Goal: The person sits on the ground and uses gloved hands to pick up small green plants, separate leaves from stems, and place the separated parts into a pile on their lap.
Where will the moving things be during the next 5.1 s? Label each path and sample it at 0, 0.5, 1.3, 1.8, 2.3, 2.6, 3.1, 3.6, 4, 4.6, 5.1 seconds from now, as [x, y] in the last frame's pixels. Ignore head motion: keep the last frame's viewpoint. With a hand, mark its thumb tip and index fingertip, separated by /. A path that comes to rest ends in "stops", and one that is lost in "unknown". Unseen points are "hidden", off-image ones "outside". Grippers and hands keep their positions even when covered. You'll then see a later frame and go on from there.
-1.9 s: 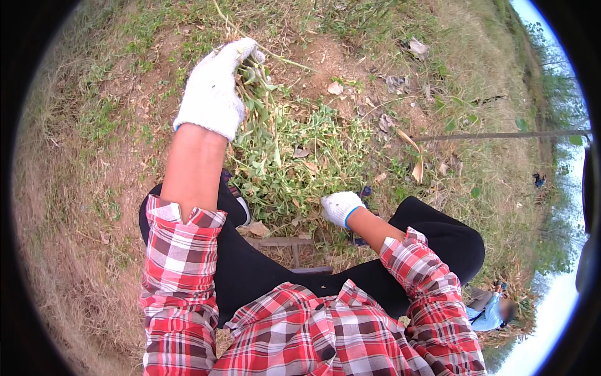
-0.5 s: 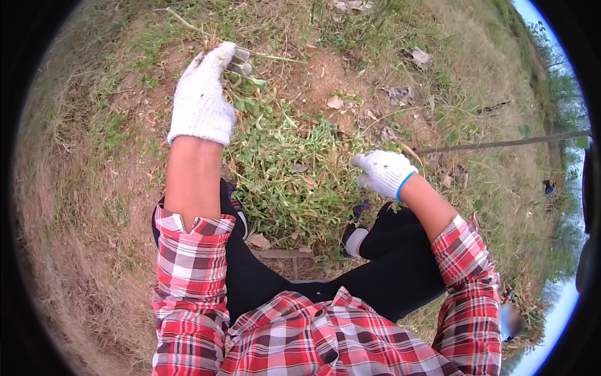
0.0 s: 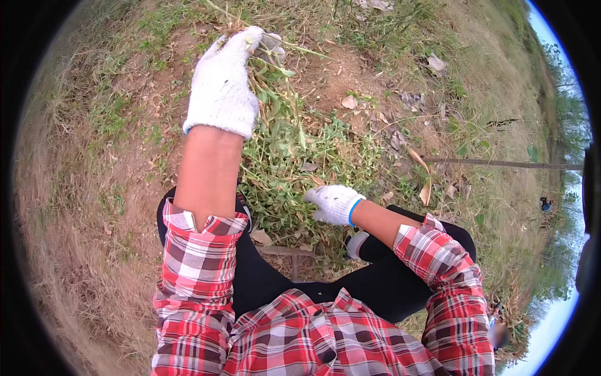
bunch of leafy green plant stems: [267, 73] [267, 71] [325, 130] [338, 129] [340, 137] [350, 148] [353, 156] [351, 159] [349, 167] [315, 113] [306, 110]
left hand: [261, 65]/[251, 32] [259, 30]/[266, 35] [331, 95]/[294, 79] [335, 109]/[333, 98] [343, 129]/[331, 113] [344, 148]/[334, 128] [343, 164]/[339, 141] [346, 169]/[350, 148] [349, 181]/[353, 162] [314, 100]/[316, 88] [306, 87]/[305, 79]
right hand: [317, 217]/[311, 201] [327, 196]/[323, 184] [354, 171]/[342, 149] [382, 136]/[383, 114] [386, 143]/[383, 130] [403, 126]/[397, 120] [389, 146]/[388, 132] [383, 149]/[383, 141] [391, 135]/[388, 126] [397, 141]/[390, 136] [399, 146]/[388, 140]

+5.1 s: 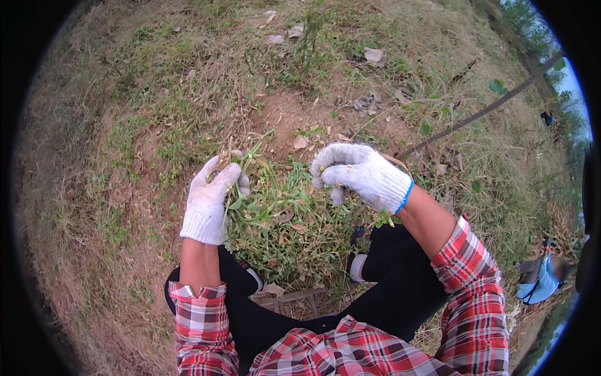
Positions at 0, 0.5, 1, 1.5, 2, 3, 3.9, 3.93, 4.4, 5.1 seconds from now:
bunch of leafy green plant stems: [246, 180] [247, 181] [249, 181] [249, 181] [249, 182] [249, 182] [248, 181] [248, 181] [246, 183] [264, 186]
left hand: [235, 165]/[237, 155] [238, 166]/[238, 157] [240, 166]/[240, 158] [239, 168]/[238, 159] [241, 170]/[240, 159] [239, 170]/[239, 159] [237, 169]/[237, 158] [237, 169]/[237, 158] [235, 165]/[238, 158] [255, 174]/[259, 164]
right hand: [327, 175]/[318, 174] [321, 184]/[310, 183] [320, 189]/[309, 188] [316, 187]/[307, 184] [313, 192]/[304, 191] [316, 193]/[304, 193] [313, 187]/[306, 184] [312, 187]/[306, 184] [325, 155]/[322, 150] [279, 202]/[286, 183]

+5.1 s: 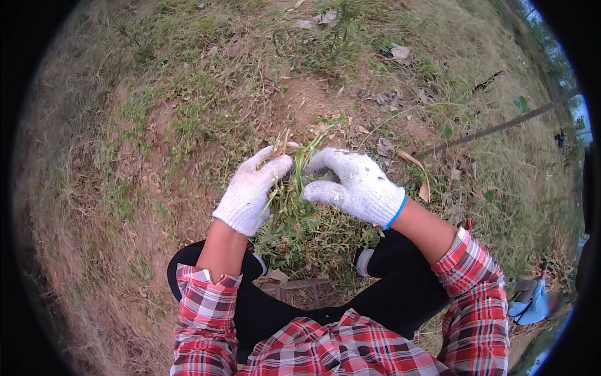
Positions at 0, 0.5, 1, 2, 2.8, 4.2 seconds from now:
bunch of leafy green plant stems: [293, 173] [295, 170] [277, 162] [287, 169] [280, 165] [276, 160]
left hand: [284, 159]/[288, 149] [279, 155]/[288, 149] [266, 150]/[275, 141] [286, 164]/[285, 155] [280, 157]/[277, 148] [285, 162]/[264, 156]
right hand: [308, 191]/[316, 172] [319, 177]/[317, 155] [302, 168]/[305, 148] [326, 139]/[325, 133] [315, 177]/[312, 172] [300, 189]/[301, 180]

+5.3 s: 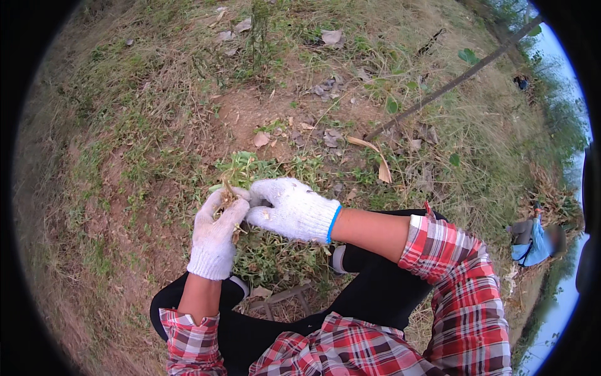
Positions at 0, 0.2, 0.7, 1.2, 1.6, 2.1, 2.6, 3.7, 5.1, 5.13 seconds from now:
bunch of leafy green plant stems: [235, 186] [229, 192] [230, 195] [239, 194] [222, 192] [173, 195] [184, 206] [172, 191] [190, 189] [190, 190]
left hand: [243, 201]/[244, 193] [231, 195]/[235, 190] [218, 190]/[235, 185] [225, 190]/[245, 185] [199, 190]/[213, 198] [167, 194]/[171, 189] [197, 223]/[196, 203] [164, 194]/[160, 183] [191, 189]/[192, 180] [192, 190]/[192, 180]
right hand: [255, 214]/[258, 209] [261, 205]/[262, 199] [260, 221]/[247, 204] [259, 230]/[263, 218] [262, 213]/[267, 202] [224, 188]/[225, 200] [203, 228]/[216, 242] [243, 233]/[228, 226] [224, 223]/[239, 232] [222, 225]/[238, 234]

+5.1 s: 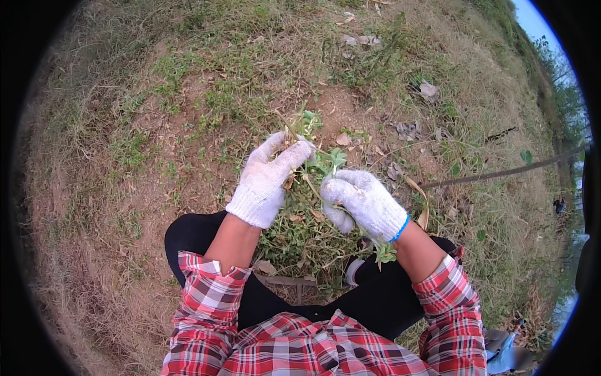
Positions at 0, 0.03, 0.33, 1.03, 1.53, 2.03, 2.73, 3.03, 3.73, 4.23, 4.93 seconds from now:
bunch of leafy green plant stems: [302, 147] [302, 148] [290, 150] [304, 146] [276, 141] [252, 142] [313, 165] [322, 173] [294, 152] [298, 154] [305, 156]
left hand: [302, 147]/[301, 140] [302, 148]/[301, 140] [291, 138]/[277, 130] [305, 151]/[300, 140] [270, 132]/[264, 119] [231, 120]/[224, 120] [320, 172]/[306, 158] [336, 188]/[320, 173] [294, 147]/[278, 138] [300, 149]/[281, 139] [307, 157]/[303, 150]
right hand: [322, 189]/[325, 203] [320, 190]/[323, 204] [321, 185]/[319, 195] [323, 184]/[320, 188] [325, 181]/[322, 186] [317, 240]/[314, 224] [355, 163]/[345, 155] [351, 166]/[340, 156] [341, 186]/[343, 156] [351, 175]/[344, 163] [324, 193]/[334, 168]

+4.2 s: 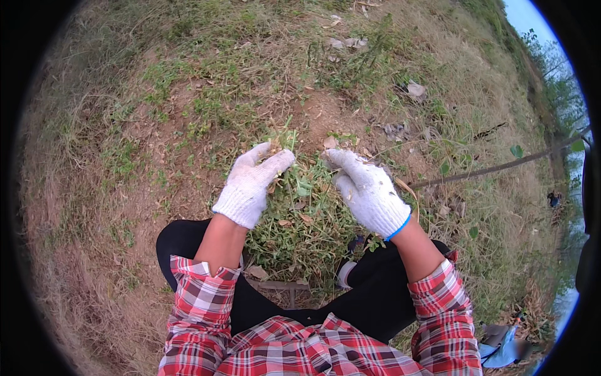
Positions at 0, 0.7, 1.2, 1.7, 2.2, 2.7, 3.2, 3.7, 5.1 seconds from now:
bunch of leafy green plant stems: [286, 160] [294, 162] [299, 162] [303, 163] [302, 165] [303, 167] [304, 167] [305, 168] [295, 167]
left hand: [288, 155]/[270, 146] [295, 163]/[292, 156] [307, 171]/[299, 164] [310, 186]/[306, 173] [307, 191]/[288, 174] [312, 192]/[297, 178] [311, 192]/[294, 178] [312, 193]/[294, 177] [301, 190]/[282, 170]
right hand: [340, 180]/[332, 167] [313, 199]/[323, 173] [317, 194]/[316, 170] [316, 198]/[319, 188] [320, 199]/[323, 192] [321, 200]/[324, 194] [322, 201]/[325, 195] [323, 202]/[326, 195] [332, 162]/[336, 149]

